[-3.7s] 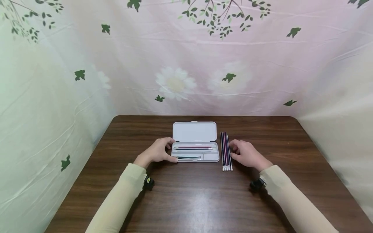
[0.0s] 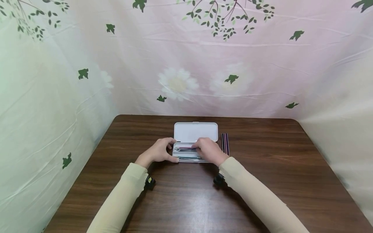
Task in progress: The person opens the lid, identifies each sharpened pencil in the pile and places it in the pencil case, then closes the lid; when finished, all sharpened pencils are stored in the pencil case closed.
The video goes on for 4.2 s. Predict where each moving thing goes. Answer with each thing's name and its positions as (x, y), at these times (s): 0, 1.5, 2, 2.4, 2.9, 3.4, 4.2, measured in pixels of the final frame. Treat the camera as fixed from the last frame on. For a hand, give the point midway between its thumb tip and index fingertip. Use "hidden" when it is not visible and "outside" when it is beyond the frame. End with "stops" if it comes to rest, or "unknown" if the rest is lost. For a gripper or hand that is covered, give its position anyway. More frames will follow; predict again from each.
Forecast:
white pencil case lid: (196, 132) (196, 132) (196, 132) (196, 133) (197, 140) (196, 148) (197, 151)
right hand: (197, 150) (220, 140) (221, 135) (221, 135) (220, 141) (220, 152) (219, 155)

